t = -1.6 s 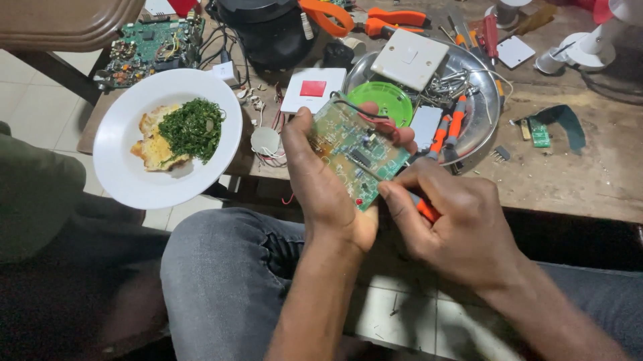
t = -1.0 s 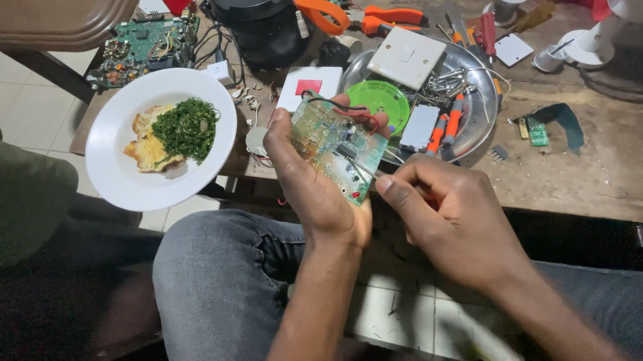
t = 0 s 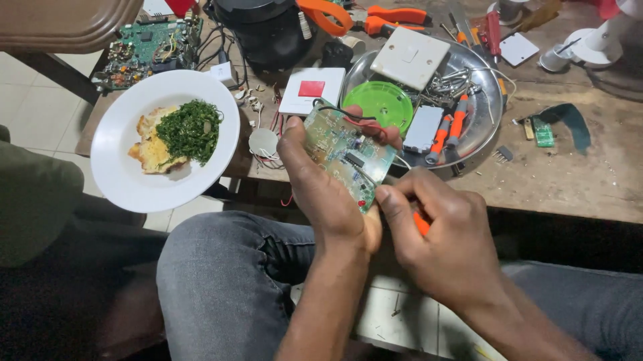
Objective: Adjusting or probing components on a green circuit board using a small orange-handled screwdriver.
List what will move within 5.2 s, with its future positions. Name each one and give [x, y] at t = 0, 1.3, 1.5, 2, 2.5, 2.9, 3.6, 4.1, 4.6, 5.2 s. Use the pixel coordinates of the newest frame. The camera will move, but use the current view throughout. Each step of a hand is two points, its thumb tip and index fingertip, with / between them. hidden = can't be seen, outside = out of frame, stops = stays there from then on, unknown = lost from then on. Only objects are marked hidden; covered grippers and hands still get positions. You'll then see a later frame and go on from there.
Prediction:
green circuit board with red and black wires: [350, 153] [355, 148] [355, 152] [361, 153] [352, 149] [351, 143] [360, 150] [364, 153] [357, 150] [361, 145]
small orange and grey screwdriver: [407, 211] [390, 195] [384, 192] [407, 202] [411, 201] [386, 190] [389, 189] [397, 191] [413, 204] [406, 205]
left hand: [294, 122]/[351, 115] [301, 118]/[357, 111] [300, 122]/[359, 110] [309, 113]/[371, 110] [295, 111]/[356, 105] [297, 116]/[357, 96] [306, 122]/[368, 108] [313, 115]/[380, 111] [297, 111]/[363, 100] [311, 121]/[364, 101]
right hand: [384, 193]/[390, 210] [388, 193]/[398, 203] [383, 186]/[384, 220] [390, 191]/[400, 196] [390, 187]/[406, 199] [384, 183]/[382, 219] [386, 182]/[397, 233] [394, 190]/[407, 213] [392, 187]/[407, 212] [391, 189]/[400, 216]

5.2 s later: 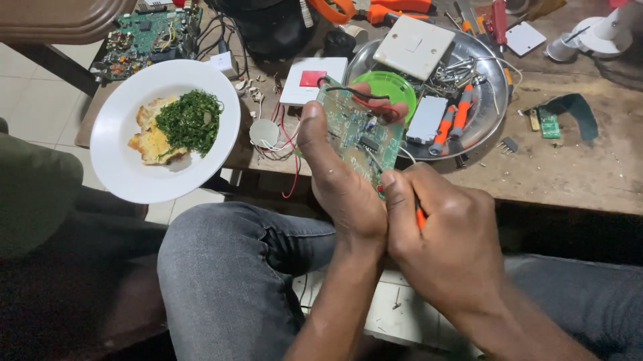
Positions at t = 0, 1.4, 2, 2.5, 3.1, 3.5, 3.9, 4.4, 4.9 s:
green circuit board with red and black wires: [362, 135] [362, 141] [361, 138] [358, 142] [368, 139] [360, 132] [385, 136] [401, 143] [396, 148]
small orange and grey screwdriver: [407, 197] [406, 207] [388, 187] [415, 199] [428, 194] [439, 188] [460, 151] [464, 140] [450, 144]
left hand: [311, 111]/[365, 89] [306, 116]/[330, 97] [303, 119]/[360, 94] [294, 117]/[364, 98] [303, 103]/[376, 93] [293, 94]/[368, 92] [340, 101]/[376, 92] [365, 100]/[414, 109] [349, 103]/[380, 72]
right hand: [392, 180]/[401, 207] [391, 184]/[412, 193] [394, 177]/[410, 195] [392, 181]/[412, 189] [399, 181]/[424, 185] [414, 176]/[435, 181] [407, 171]/[448, 149] [422, 155]/[448, 134] [416, 157]/[425, 150]

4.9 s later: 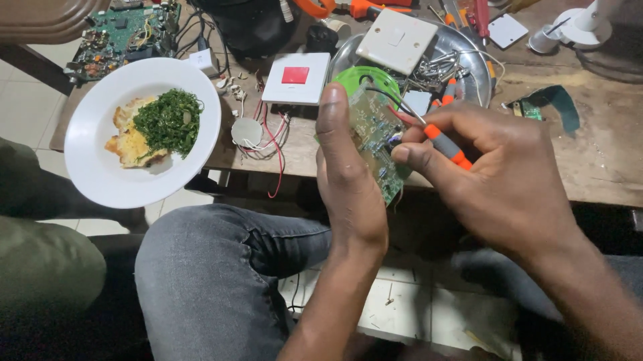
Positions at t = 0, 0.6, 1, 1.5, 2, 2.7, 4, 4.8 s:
green circuit board with red and black wires: [380, 140] [367, 142] [365, 146] [374, 142] [381, 144] [375, 148] [367, 139] [374, 140]
small orange and grey screwdriver: [434, 135] [419, 141] [402, 163] [431, 132] [424, 138] [417, 140] [444, 165] [446, 163]
left hand: [329, 95]/[362, 64] [309, 95]/[365, 84] [314, 94]/[377, 103] [332, 94]/[387, 96] [335, 99]/[376, 76] [327, 95]/[377, 83] [292, 94]/[389, 86] [311, 88]/[385, 80]
right hand: [400, 150]/[410, 143] [407, 165]/[396, 142] [393, 172]/[386, 170] [403, 143]/[416, 140] [409, 146]/[410, 158] [414, 148]/[408, 137] [424, 174]/[432, 167] [428, 167]/[440, 173]

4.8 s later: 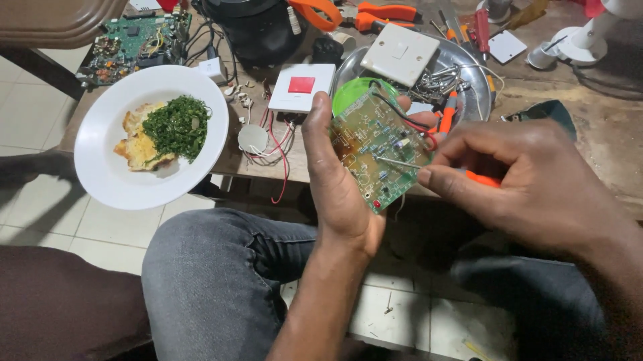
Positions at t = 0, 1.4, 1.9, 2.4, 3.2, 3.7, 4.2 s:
green circuit board with red and black wires: [379, 148] [363, 142] [357, 133] [357, 138] [357, 143] [339, 139] [353, 143]
small orange and grey screwdriver: [447, 172] [411, 176] [409, 175] [409, 175] [395, 179] [397, 180] [392, 191]
left hand: [319, 98]/[390, 92] [308, 104]/[382, 89] [337, 120]/[342, 87] [294, 86]/[325, 99] [340, 94]/[359, 85] [271, 95]/[342, 82] [309, 119]/[347, 93]
right hand: [430, 176]/[441, 181] [392, 178]/[419, 182] [389, 171]/[408, 176] [389, 174]/[407, 180] [383, 175]/[395, 186] [392, 181]/[387, 175] [390, 191]/[391, 185]

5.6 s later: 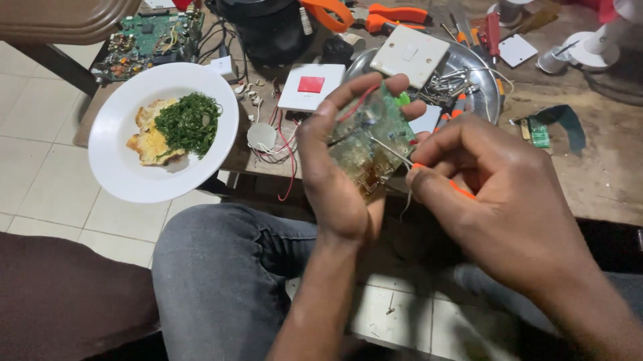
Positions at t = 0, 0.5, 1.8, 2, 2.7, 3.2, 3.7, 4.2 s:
green circuit board with red and black wires: [369, 140] [361, 140] [392, 155] stops
small orange and grey screwdriver: [427, 172] [421, 170] [449, 150] [441, 163] [456, 152] [450, 159] [446, 165] [452, 151]
left hand: [329, 109]/[377, 81] [315, 105]/[363, 79] [362, 110]/[412, 95] [374, 112]/[417, 97] [374, 116]/[424, 98] [362, 112]/[414, 97] [364, 112]/[414, 97] [358, 109]/[416, 95]
right hand: [421, 179]/[418, 172] [404, 182]/[420, 172] [429, 154]/[427, 149] [421, 168]/[419, 160] [430, 164]/[430, 162] [420, 175]/[420, 166] [415, 172]/[413, 167] [428, 165]/[430, 141]

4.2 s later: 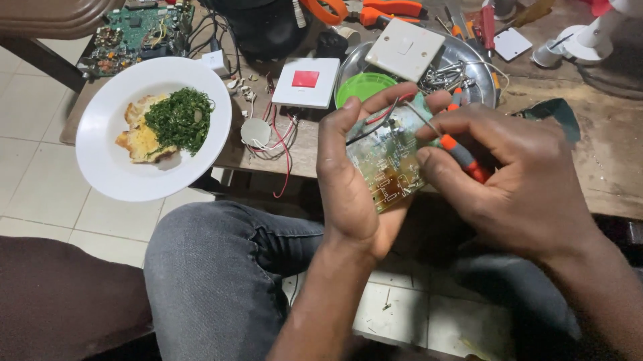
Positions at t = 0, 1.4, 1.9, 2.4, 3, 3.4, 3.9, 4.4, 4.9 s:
green circuit board with red and black wires: [390, 152] [398, 150] [394, 146] [397, 171] [409, 171] [385, 163] [372, 141] [367, 138] [347, 126]
small orange and grey screwdriver: [450, 144] [479, 165] [472, 171] [455, 182] [470, 180] [443, 184] [440, 174] [434, 175] [387, 189]
left hand: [354, 102]/[413, 87] [361, 89]/[431, 90] [356, 91]/[424, 82] [379, 99]/[445, 115] [385, 95]/[458, 113] [363, 95]/[428, 112] [330, 89]/[393, 81] [326, 89]/[383, 74] [305, 98]/[357, 61]
right hand: [426, 159]/[427, 135] [450, 167]/[456, 162] [450, 173]/[452, 171] [435, 183]/[462, 186] [448, 179]/[475, 186] [433, 185]/[456, 191] [419, 168]/[440, 175] [411, 170]/[435, 176] [377, 184]/[393, 208]

